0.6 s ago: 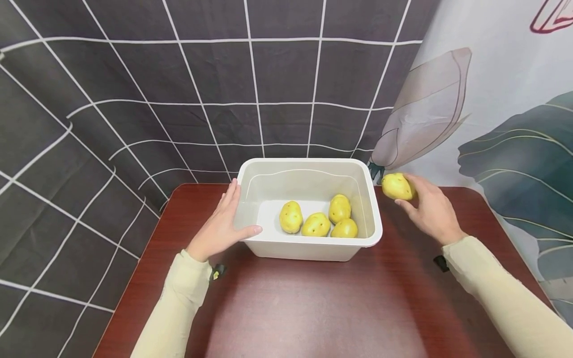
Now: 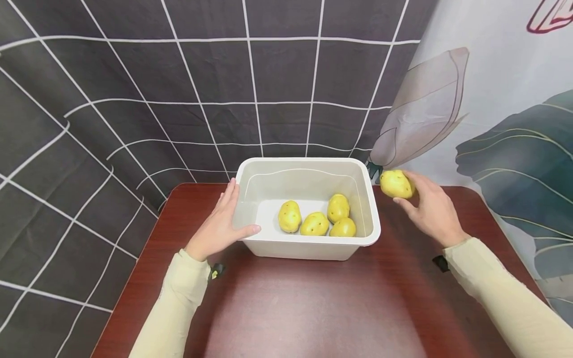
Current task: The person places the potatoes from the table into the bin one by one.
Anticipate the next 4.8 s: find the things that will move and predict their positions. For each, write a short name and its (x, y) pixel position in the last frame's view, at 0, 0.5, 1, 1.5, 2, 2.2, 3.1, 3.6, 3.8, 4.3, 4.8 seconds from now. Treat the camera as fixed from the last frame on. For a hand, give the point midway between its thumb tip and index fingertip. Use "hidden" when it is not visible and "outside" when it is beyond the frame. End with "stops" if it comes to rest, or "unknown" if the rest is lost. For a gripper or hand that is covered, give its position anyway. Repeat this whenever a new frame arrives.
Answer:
yellow potato: (396, 184) (392, 181) (389, 180) (383, 180) (377, 181) (375, 182) (364, 187) (357, 191) (355, 192) (349, 194) (346, 196)
right hand: (405, 188) (399, 185) (396, 184) (391, 183) (385, 185) (382, 186) (373, 190) (366, 194) (362, 195) (357, 198) (354, 200)

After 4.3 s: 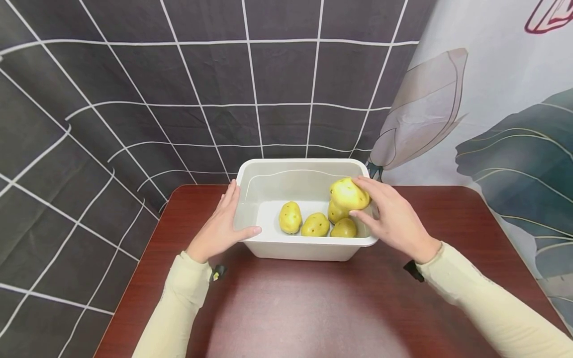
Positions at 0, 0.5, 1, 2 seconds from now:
yellow potato: (349, 194) (346, 196) (343, 200) (321, 221)

